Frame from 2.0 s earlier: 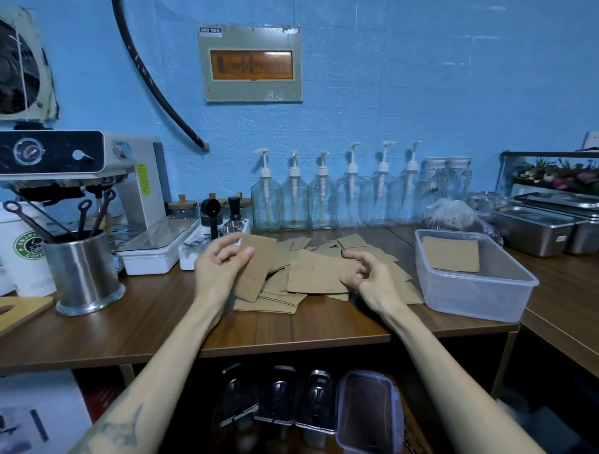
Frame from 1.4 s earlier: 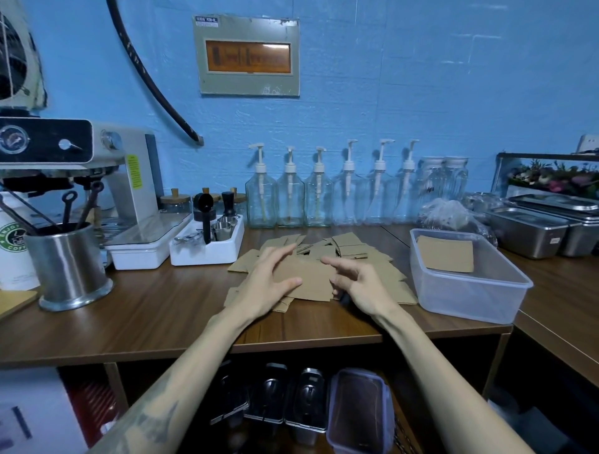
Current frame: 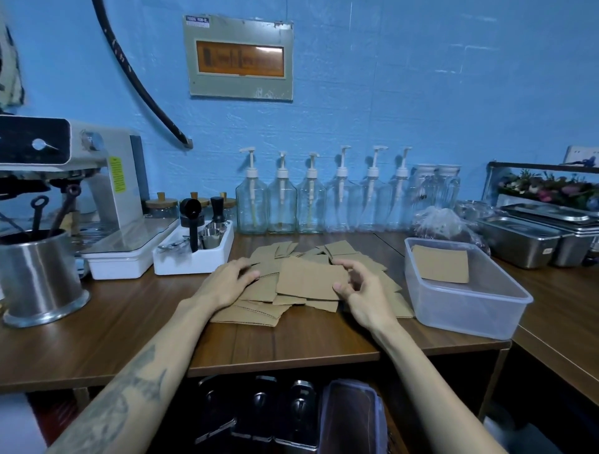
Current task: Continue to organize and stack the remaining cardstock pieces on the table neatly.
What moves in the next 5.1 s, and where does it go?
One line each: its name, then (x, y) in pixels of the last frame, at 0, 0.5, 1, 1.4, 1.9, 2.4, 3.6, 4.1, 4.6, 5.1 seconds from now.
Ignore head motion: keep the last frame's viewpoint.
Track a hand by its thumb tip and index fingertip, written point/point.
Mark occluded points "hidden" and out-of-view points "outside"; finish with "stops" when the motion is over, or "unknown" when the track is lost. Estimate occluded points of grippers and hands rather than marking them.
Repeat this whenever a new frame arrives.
stack of brown cardstock pieces: (314, 280) (312, 280) (309, 282) (308, 283) (300, 294) (321, 275) (311, 282) (303, 293) (303, 283) (320, 275)
brown cardstock piece: (260, 271) (255, 264) (261, 274) (295, 297) hidden hidden hidden hidden hidden hidden
brown cardstock piece: hidden hidden hidden hidden hidden (269, 285) (264, 275) (296, 297) hidden hidden
left hand: (258, 272)/(252, 265) (249, 270)/(243, 255) (264, 257)/(256, 243) (295, 290)/(287, 250) (299, 290)/(286, 272) (266, 281)/(262, 271) (264, 260)/(257, 248) (292, 295)/(287, 262) (276, 278)/(269, 261) (290, 301)/(263, 278)
right hand: (336, 283)/(332, 263) (335, 283)/(330, 263) (333, 285)/(328, 262) (333, 290)/(322, 262) (312, 299)/(304, 272) (343, 280)/(341, 259) (332, 285)/(329, 262) (331, 298)/(313, 271) (323, 289)/(321, 266) (343, 280)/(341, 258)

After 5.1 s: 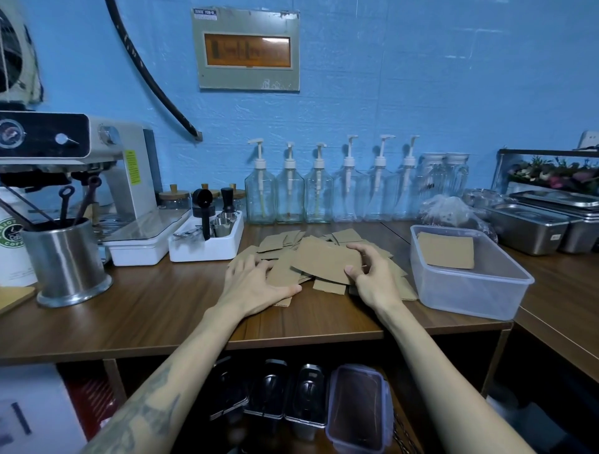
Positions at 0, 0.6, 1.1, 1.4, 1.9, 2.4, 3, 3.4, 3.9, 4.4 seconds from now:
stack of brown cardstock pieces: (327, 260) (321, 264) (317, 269) (317, 270) (309, 279) (309, 273) (316, 276) stops
brown cardstock piece: (282, 271) (272, 256) (259, 262) (293, 277) (303, 282) hidden hidden hidden hidden hidden
brown cardstock piece: hidden (267, 296) (267, 296) (267, 296) (267, 296) (267, 296) (258, 297) (267, 299) (279, 309) (263, 295)
left hand: (299, 284)/(273, 263) (263, 263)/(261, 257) (252, 236)/(238, 221) (289, 268)/(293, 259) (301, 281)/(281, 235) (285, 277)/(281, 249) (262, 297)/(243, 272) (266, 298)/(250, 274) (272, 312)/(268, 284) (259, 308)/(251, 280)
right hand: (349, 265)/(347, 244) (342, 270)/(338, 248) (337, 272)/(336, 249) (338, 274)/(333, 251) (324, 272)/(316, 256) (329, 278)/(324, 256) (334, 279)/(332, 257) stops

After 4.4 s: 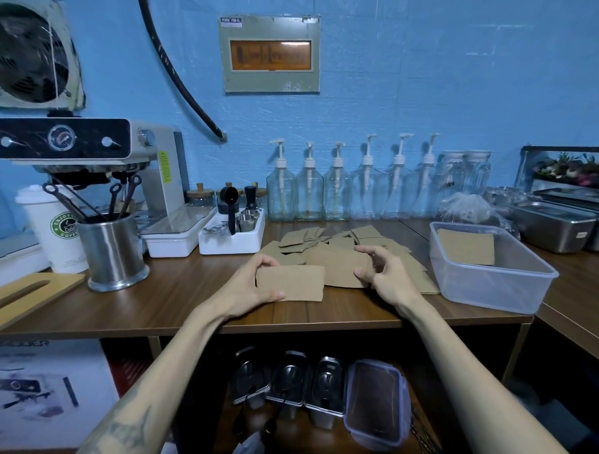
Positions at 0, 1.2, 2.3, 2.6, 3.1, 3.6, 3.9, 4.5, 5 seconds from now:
stack of brown cardstock pieces: (338, 267) (325, 276) (335, 256) (332, 267) (332, 269) (333, 268) (332, 269) (322, 271) (322, 274)
brown cardstock piece: (290, 283) (323, 277) hidden hidden hidden hidden hidden hidden hidden
brown cardstock piece: hidden hidden (286, 261) (285, 261) (283, 260) (276, 259) (269, 245) (312, 274) hidden
left hand: (284, 297)/(277, 271) (319, 283)/(314, 246) (281, 253)/(273, 244) (296, 265)/(281, 245) (285, 267)/(272, 252) (265, 275)/(264, 249) (253, 240)/(239, 227) (317, 273)/(316, 244) (320, 277)/(314, 252)
right hand: (356, 271)/(355, 250) (360, 280)/(338, 253) (352, 257)/(351, 241) (347, 266)/(345, 249) (345, 266)/(344, 249) (345, 266)/(344, 249) (346, 266)/(345, 249) (343, 272)/(334, 251) (336, 267)/(330, 249)

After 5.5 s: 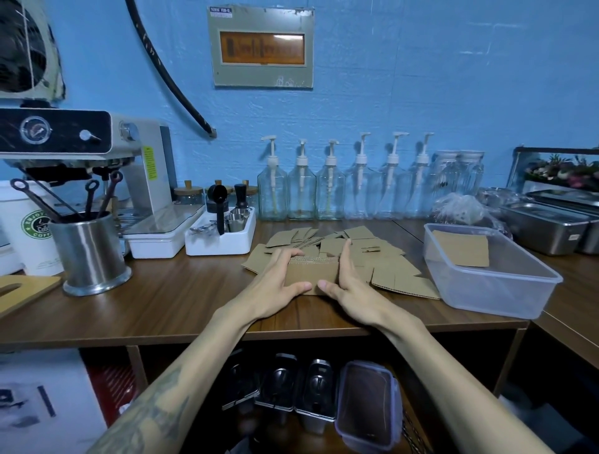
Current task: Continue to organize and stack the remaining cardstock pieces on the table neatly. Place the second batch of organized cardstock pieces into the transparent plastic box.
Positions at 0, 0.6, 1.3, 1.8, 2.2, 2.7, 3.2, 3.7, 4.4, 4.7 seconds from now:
stack of brown cardstock pieces: (312, 277) (310, 276) (375, 237) (485, 239) (475, 252) (469, 254) (466, 251) (469, 251) (475, 254) (475, 254)
left hand: (310, 282)/(304, 252) (310, 285)/(299, 254) (338, 275)/(326, 251) (431, 248)/(427, 244) (446, 245)/(438, 241) (439, 249)/(441, 242) (442, 248)/(442, 243) (429, 238)/(430, 238) (319, 261)/(321, 263) (305, 258)/(308, 263)
right hand: (319, 280)/(348, 239) (311, 264)/(309, 256) (384, 229)/(385, 225) (495, 230)/(501, 226) (482, 249)/(483, 241) (469, 251)/(466, 241) (468, 248)/(466, 235) (469, 241)/(470, 228) (378, 239)/(374, 235) (372, 285)/(389, 277)

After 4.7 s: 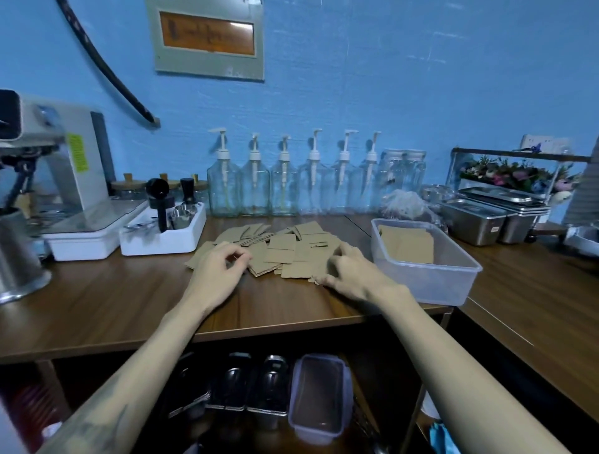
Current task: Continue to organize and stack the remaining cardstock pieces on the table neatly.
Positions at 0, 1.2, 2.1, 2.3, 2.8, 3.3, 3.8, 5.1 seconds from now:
stack of brown cardstock pieces: hidden (281, 264) (308, 235) (309, 235) (308, 234) (296, 242) (283, 264) (293, 249)
brown cardstock piece: hidden hidden (277, 253) (274, 251) (262, 253) (278, 262) (281, 266) hidden
left hand: (249, 255)/(253, 260) (258, 264)/(253, 269) (295, 254)/(273, 244) (287, 257)/(271, 242) (248, 272)/(255, 242) (261, 261)/(256, 248) (266, 265)/(269, 247) (239, 261)/(219, 255)
right hand: (318, 279)/(334, 271) (302, 264)/(305, 256) (325, 243)/(329, 239) (326, 243)/(330, 240) (325, 243)/(330, 238) (317, 250)/(314, 239) (302, 257)/(298, 252) (311, 255)/(317, 256)

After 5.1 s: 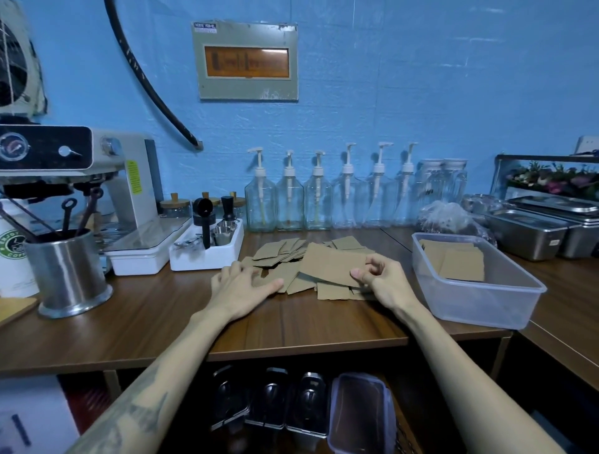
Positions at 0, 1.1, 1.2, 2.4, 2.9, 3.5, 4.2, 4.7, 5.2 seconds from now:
stack of brown cardstock pieces: (332, 265) (343, 253) (347, 249) (322, 284) (277, 277) (273, 285) (272, 283) (266, 284) (266, 286)
brown cardstock piece: (281, 275) (290, 274) (289, 272) (318, 285) hidden hidden hidden hidden hidden
brown cardstock piece: hidden hidden hidden hidden (336, 275) (327, 275) (333, 260) (305, 288) (307, 269)
left hand: (280, 278)/(260, 270) (281, 290)/(275, 265) (279, 285)/(272, 264) (314, 292)/(316, 256) (266, 281)/(264, 267) (260, 291)/(260, 273) stops
right hand: (352, 271)/(357, 273) (362, 262)/(368, 262) (364, 259)/(373, 262) (341, 282)/(340, 277) (343, 278)/(346, 270) (326, 292)/(341, 270) (352, 275)/(357, 262) (307, 288)/(303, 270) (322, 276)/(325, 248)

